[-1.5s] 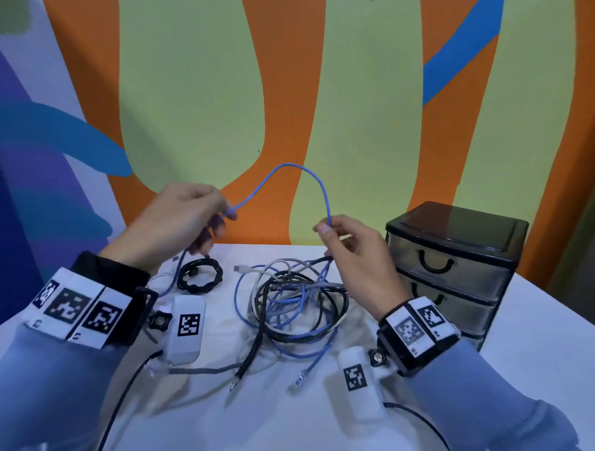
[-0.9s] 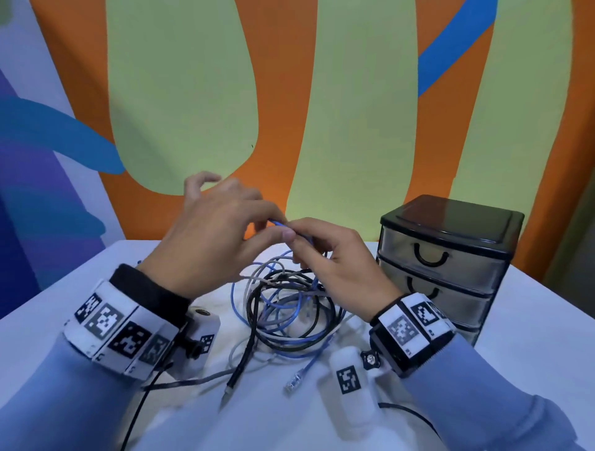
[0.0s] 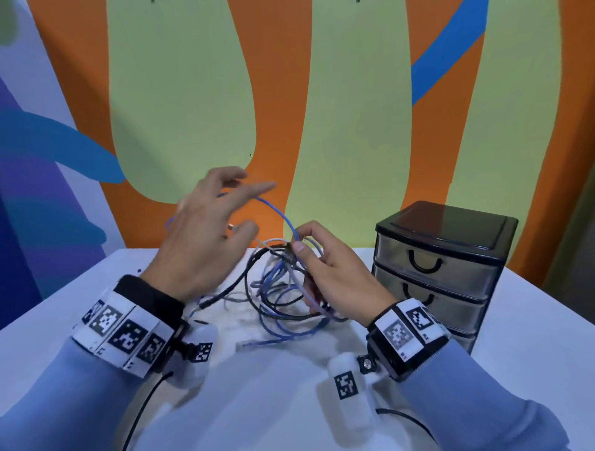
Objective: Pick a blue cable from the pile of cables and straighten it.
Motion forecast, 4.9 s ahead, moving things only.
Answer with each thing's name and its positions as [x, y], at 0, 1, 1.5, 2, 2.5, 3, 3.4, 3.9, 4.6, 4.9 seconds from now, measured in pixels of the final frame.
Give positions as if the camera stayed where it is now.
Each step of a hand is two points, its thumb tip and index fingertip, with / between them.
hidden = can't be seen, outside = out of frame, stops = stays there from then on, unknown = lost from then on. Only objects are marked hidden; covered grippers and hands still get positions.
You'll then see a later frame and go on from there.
thin blue network cable: [276, 210] [268, 210] [273, 207] [280, 267] [294, 261] [283, 253] [256, 158] [274, 196] [346, 228] [315, 266]
thick black cable: [251, 274] [263, 286] [270, 285] [282, 305] [287, 343] [275, 341] [285, 280] [293, 329] stops
tangled bunch of cables: [284, 296] [278, 294] [293, 304] [289, 312] [284, 308] [269, 308] [280, 294] [280, 338] stops
left hand: [253, 219]/[272, 185] [239, 175]/[242, 190] [233, 170]/[241, 185] [302, 247]/[288, 252] [277, 272]/[282, 270] [279, 252]/[266, 259] [192, 154]/[193, 174] [245, 179]/[240, 187] [310, 265]/[291, 279] [328, 275]/[309, 283]
right hand: [298, 242]/[295, 249] [287, 239]/[288, 263] [292, 262]/[299, 259] [301, 269]/[303, 268] [298, 270]/[304, 274] [287, 261]/[285, 268] [314, 264]/[301, 266] [318, 206]/[290, 219] [362, 186]/[337, 176] [318, 210]/[302, 197]

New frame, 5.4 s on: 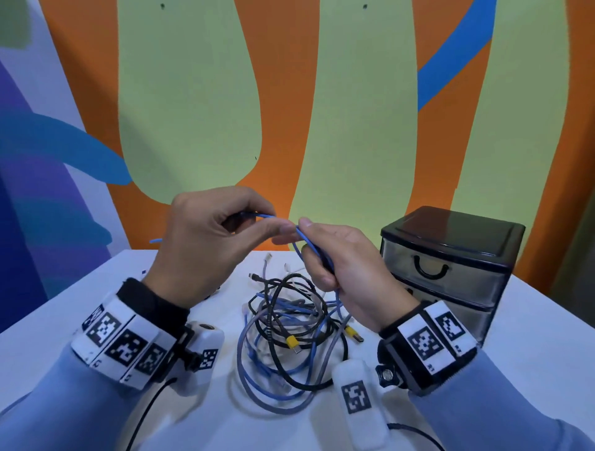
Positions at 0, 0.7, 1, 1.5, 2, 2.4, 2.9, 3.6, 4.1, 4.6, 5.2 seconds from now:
thin blue network cable: [302, 234] [294, 230] [328, 223] [297, 238] [329, 235] [301, 244] [301, 241] [304, 241] [301, 243] [306, 236] [308, 231]
left hand: [288, 224]/[271, 227] [263, 198]/[261, 198] [305, 256]/[299, 266] [281, 214]/[262, 217] [315, 263]/[317, 266] [284, 230]/[279, 227] [283, 224]/[300, 216] [297, 235]/[310, 222] [291, 224]/[297, 217] [293, 222]/[302, 213] [256, 202]/[266, 185]
right hand: [309, 220]/[290, 258] [304, 234]/[272, 235] [332, 206]/[306, 198] [307, 232]/[279, 246] [337, 212]/[324, 198] [302, 235]/[284, 255] [316, 218]/[309, 236] [322, 213]/[312, 241] [320, 208]/[314, 241] [326, 203]/[311, 226] [332, 204]/[325, 237]

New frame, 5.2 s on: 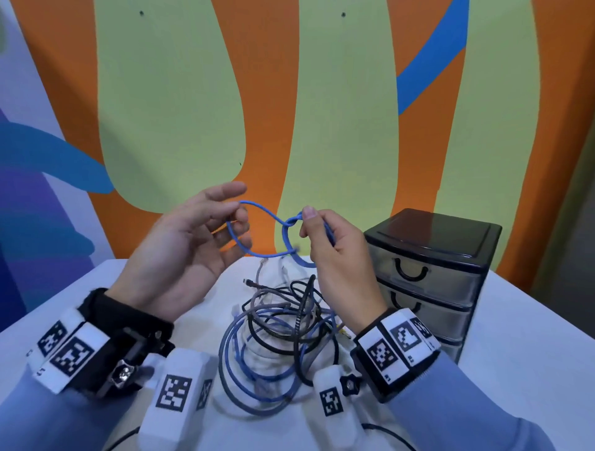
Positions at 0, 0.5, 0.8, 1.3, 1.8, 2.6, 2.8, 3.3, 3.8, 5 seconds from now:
thin blue network cable: [288, 237] [295, 233] [282, 244] [288, 246] [290, 253] [306, 241] [300, 241] [304, 237] [308, 268] [262, 253]
left hand: [234, 210]/[245, 192] [235, 206]/[241, 205] [252, 226]/[257, 226] [287, 255]/[298, 235] [289, 258]/[291, 251] [259, 213]/[268, 225] [272, 220]/[287, 237] [293, 252]/[298, 242] [306, 272]/[314, 268] [256, 234]/[255, 216]
right hand: [311, 210]/[305, 243] [316, 205]/[305, 226] [299, 214]/[290, 246] [303, 216]/[295, 244] [298, 217]/[291, 251] [326, 217]/[325, 237] [328, 212]/[322, 226] [315, 216]/[293, 215] [295, 224]/[272, 224] [274, 240]/[258, 241]

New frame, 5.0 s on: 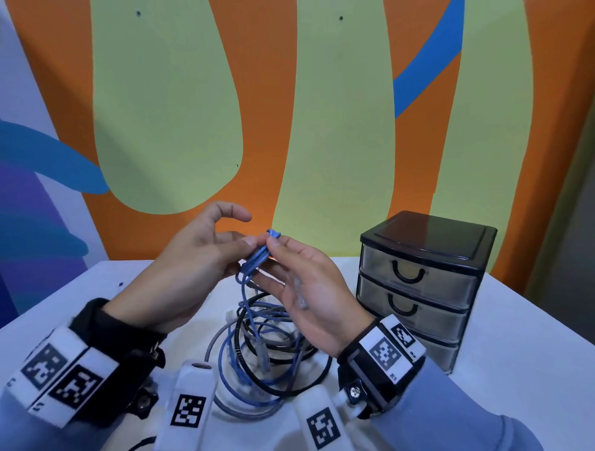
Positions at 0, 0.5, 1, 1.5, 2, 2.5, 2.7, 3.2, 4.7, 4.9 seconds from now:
thin blue network cable: [259, 255] [272, 239] [276, 244] [284, 249] [271, 253] [261, 270] [252, 270] [247, 265] [297, 247] [296, 247]
left hand: [254, 236]/[252, 217] [242, 220]/[247, 200] [238, 219]/[251, 233] [266, 221]/[272, 230] [261, 235]/[258, 234] [258, 258]/[256, 246] [258, 257]/[250, 252] [235, 242]/[234, 239] [281, 254]/[279, 246] [252, 241]/[263, 236]
right hand: [271, 242]/[256, 243] [296, 224]/[286, 227] [295, 229]/[282, 228] [279, 229]/[286, 250] [284, 247]/[268, 237] [267, 264]/[279, 228] [265, 270]/[268, 242] [259, 258]/[261, 242] [315, 221]/[291, 214] [316, 222]/[293, 216]

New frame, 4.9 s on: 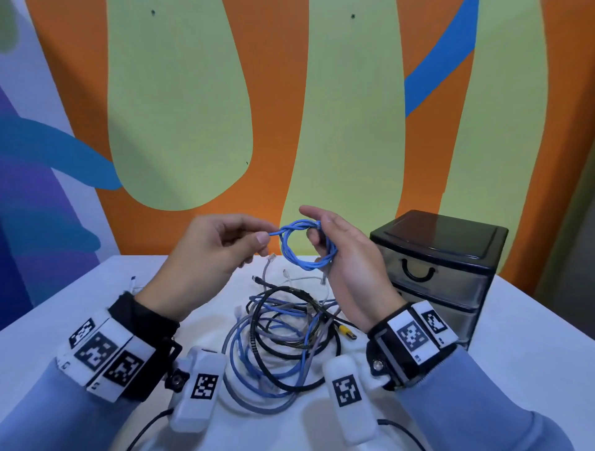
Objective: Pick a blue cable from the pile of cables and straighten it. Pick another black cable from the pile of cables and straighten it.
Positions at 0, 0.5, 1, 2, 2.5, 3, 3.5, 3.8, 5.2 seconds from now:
thin blue network cable: [306, 244] [280, 255] [288, 244] [290, 232] [287, 238] [285, 240] [273, 238] [241, 224] [226, 281]
thick black cable: [295, 338] [295, 338] [295, 338] [295, 338] [295, 338] [295, 338] [295, 338] [295, 338] [283, 194]
left hand: [263, 237]/[274, 232] [254, 218]/[249, 217] [274, 241]/[282, 234] [257, 229]/[273, 201] [263, 227]/[269, 197] [267, 224]/[265, 247] [262, 227]/[266, 229] [231, 217]/[229, 218] [262, 209]/[270, 233]
right hand: [326, 219]/[303, 213] [294, 230]/[271, 248] [304, 222]/[283, 238] [304, 210]/[283, 226] [302, 225]/[286, 240] [304, 228]/[292, 244] [296, 230]/[283, 242] [269, 259]/[266, 258] [298, 233]/[319, 222]

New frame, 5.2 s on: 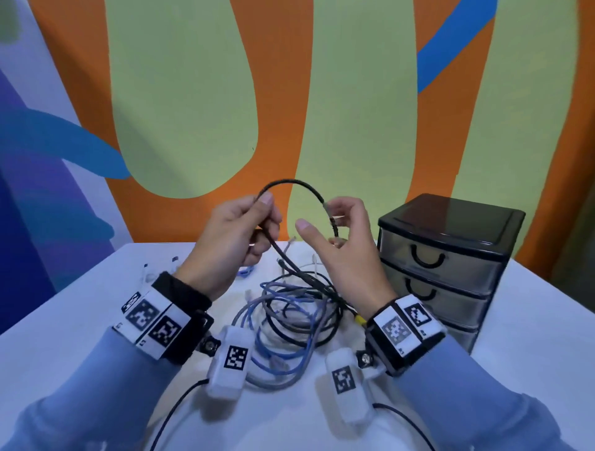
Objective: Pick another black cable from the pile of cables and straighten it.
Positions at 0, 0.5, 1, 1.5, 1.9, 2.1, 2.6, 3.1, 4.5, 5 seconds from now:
thick black cable: [288, 181] [226, 209] [272, 224] [250, 193] [246, 168] [279, 200] [281, 206] [236, 190] [321, 232] [259, 187]
tangled bunch of cables: [290, 325] [290, 325] [290, 325] [275, 325] [270, 311] [281, 334] [275, 316] [297, 300] [278, 318] [278, 318]
left hand: [267, 197]/[276, 221] [146, 167]/[167, 174] [255, 195]/[266, 192] [185, 154]/[203, 181] [172, 175]/[188, 191] [261, 195]/[261, 174] [243, 178]/[244, 186] [134, 141]/[154, 161] [309, 264]/[304, 273] [209, 166]/[214, 193]
right hand: [304, 220]/[325, 209] [300, 231]/[300, 242] [295, 223]/[292, 228] [294, 236]/[313, 258] [314, 214]/[309, 224] [308, 217]/[301, 225] [294, 235]/[294, 250] [303, 245]/[303, 241] [326, 164]/[304, 161] [294, 201]/[272, 231]

